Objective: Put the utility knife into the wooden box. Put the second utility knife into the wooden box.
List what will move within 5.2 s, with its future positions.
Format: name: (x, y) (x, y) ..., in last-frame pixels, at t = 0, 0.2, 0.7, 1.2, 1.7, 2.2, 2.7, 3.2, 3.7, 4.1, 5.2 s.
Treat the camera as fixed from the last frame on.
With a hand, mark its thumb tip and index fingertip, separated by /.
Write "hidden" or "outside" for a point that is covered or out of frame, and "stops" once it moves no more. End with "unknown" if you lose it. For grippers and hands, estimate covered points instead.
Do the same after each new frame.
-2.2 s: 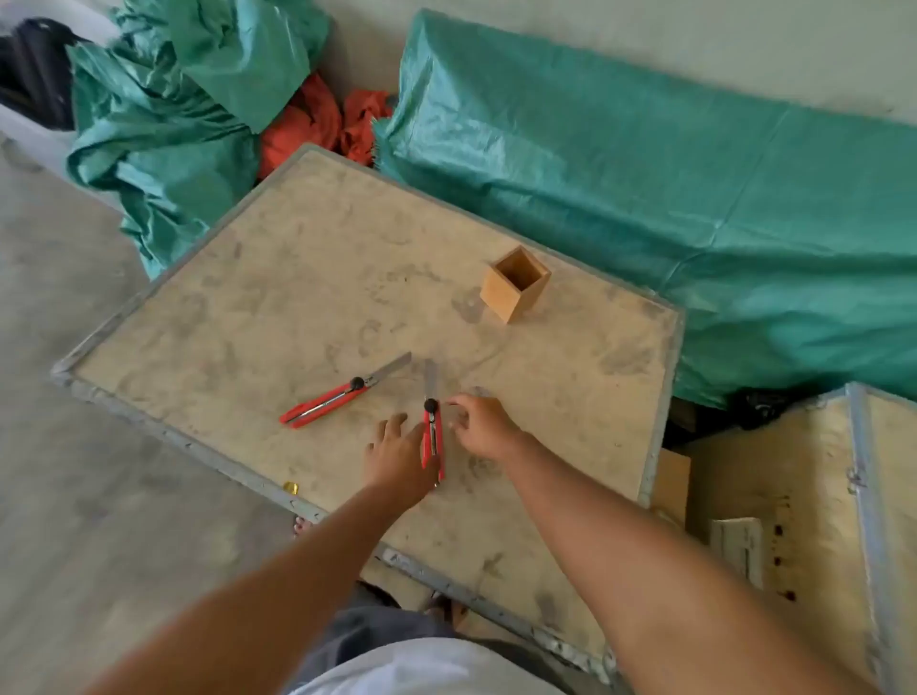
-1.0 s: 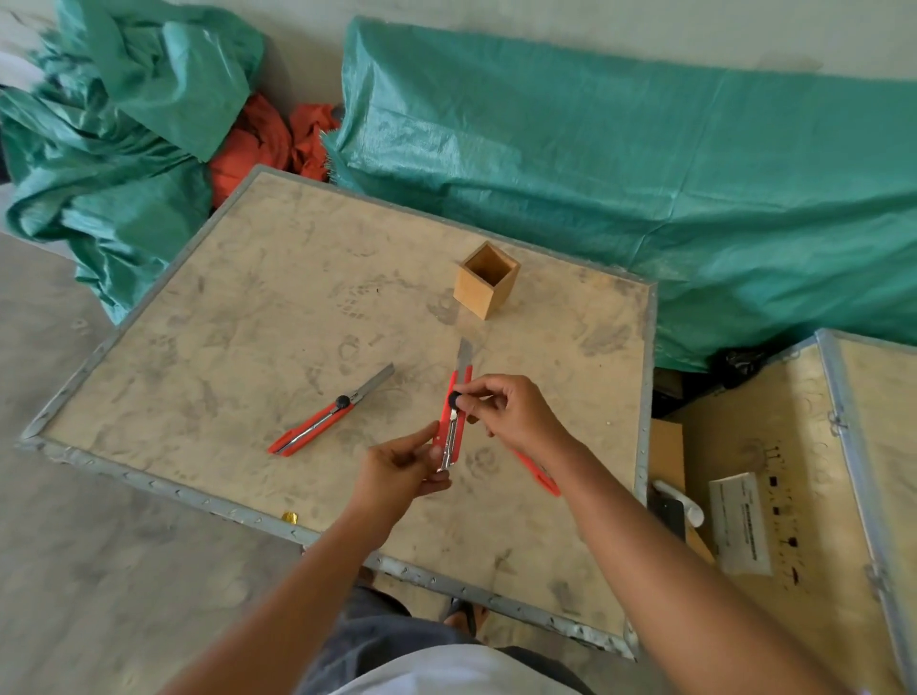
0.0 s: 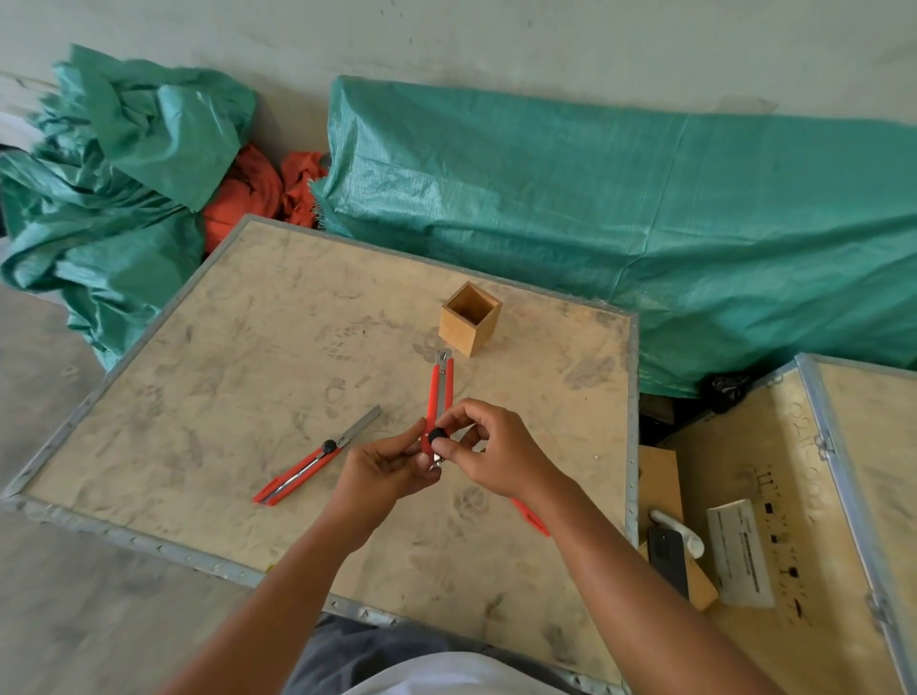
red utility knife: (440, 406) (448, 398) (491, 312) (493, 290) (486, 306) stops
red utility knife: (299, 471) (299, 471) (299, 471) (299, 471) (299, 471) (299, 471) (301, 468) (312, 439) (404, 395) (436, 386) (462, 341)
left hand: (430, 464)/(433, 427) (436, 457)/(441, 420) (465, 351)/(463, 330) (479, 319)/(458, 293) (465, 320)/(443, 296) (330, 393)/(311, 375) (292, 492)/(298, 475) (311, 468)/(310, 436) (383, 454)/(386, 410) (416, 452)/(418, 410) (447, 408)/(448, 363)
right hand: (435, 442)/(437, 426) (444, 436)/(450, 426) (495, 322)/(493, 299) (501, 296)/(492, 278) (501, 319)/(495, 296) (390, 394)/(387, 382) (329, 455)/(332, 444) (341, 412)/(343, 404) (424, 355)/(422, 342) (435, 394)/(431, 380) (444, 373)/(459, 364)

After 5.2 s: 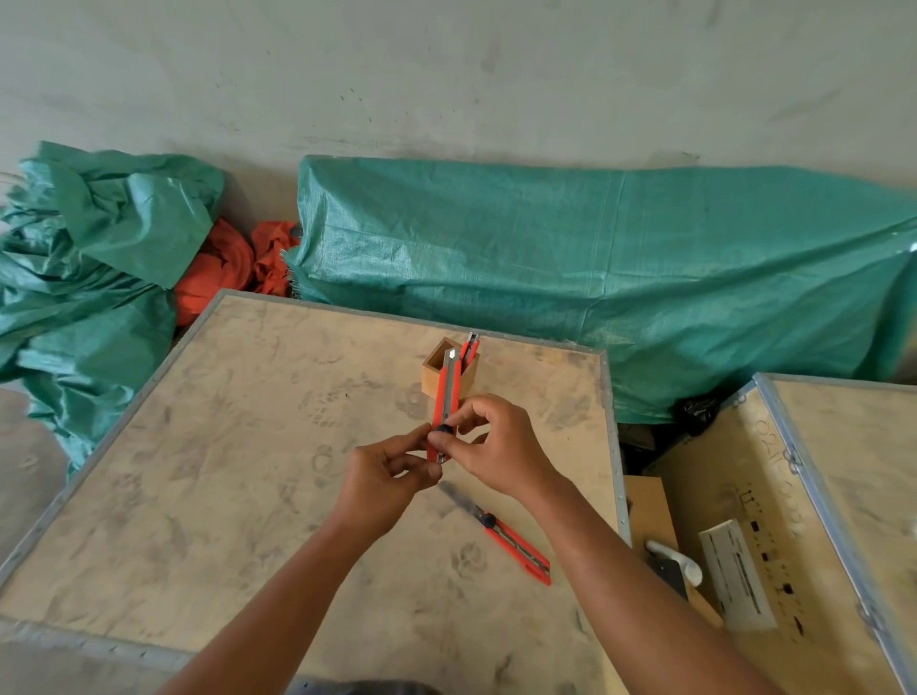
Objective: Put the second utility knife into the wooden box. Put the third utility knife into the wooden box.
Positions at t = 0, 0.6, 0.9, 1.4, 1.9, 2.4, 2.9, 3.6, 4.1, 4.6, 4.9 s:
red utility knife: (446, 403) (469, 334) (460, 335) (449, 354) stops
red utility knife: (516, 547) (516, 547) (516, 547) (516, 547) (516, 547) (516, 547) (517, 551) (477, 486) (451, 445) (455, 439) (460, 431)
left hand: (437, 470)/(435, 426) (450, 380)/(450, 349) (449, 373)/(426, 348) (440, 376)/(427, 359) (445, 402)/(434, 389) (503, 546)/(491, 532) (505, 557)/(499, 527) (464, 524)/(467, 486) (440, 492)/(444, 458) (443, 490)/(449, 454) (447, 481)/(453, 446)
right hand: (432, 436)/(445, 426) (474, 341)/(470, 326) (463, 341)/(457, 328) (463, 360)/(452, 349) (494, 411)/(486, 401) (499, 511)/(479, 503) (498, 518)/(490, 514) (485, 446)/(478, 434) (461, 481)/(452, 466) (454, 475)/(455, 457) (458, 467)/(462, 451)

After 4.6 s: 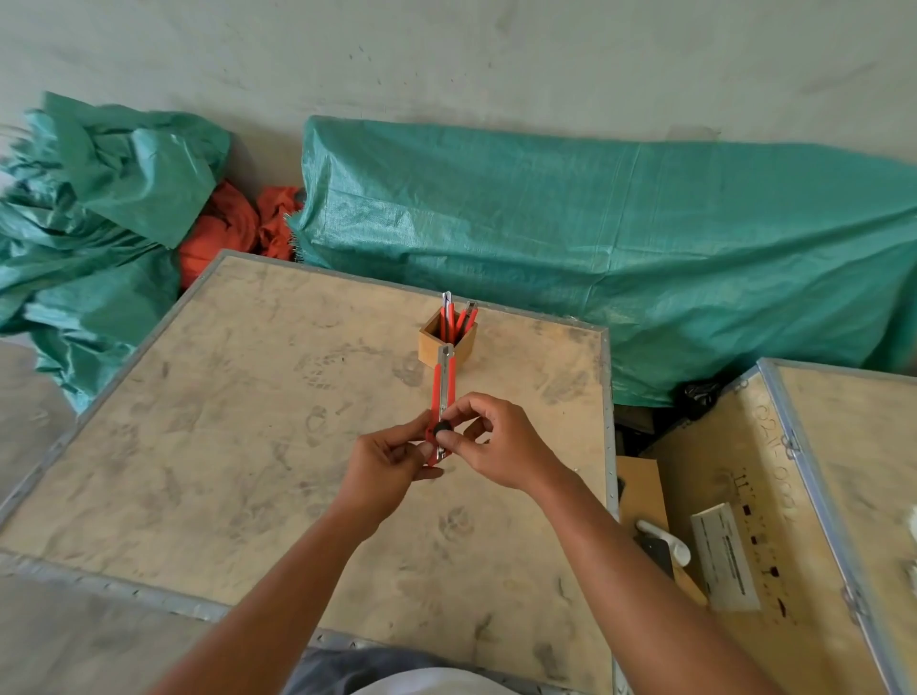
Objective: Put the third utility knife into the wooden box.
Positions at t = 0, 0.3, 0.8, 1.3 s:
red utility knife: (443, 401) (449, 393) (463, 372) (470, 292)
left hand: (429, 450)/(436, 415) (433, 442)/(440, 408) (442, 415)/(454, 383) (436, 328)/(446, 308)
right hand: (440, 435)/(441, 418) (444, 429)/(450, 413) (463, 381)/(463, 371) (472, 304)/(468, 287)

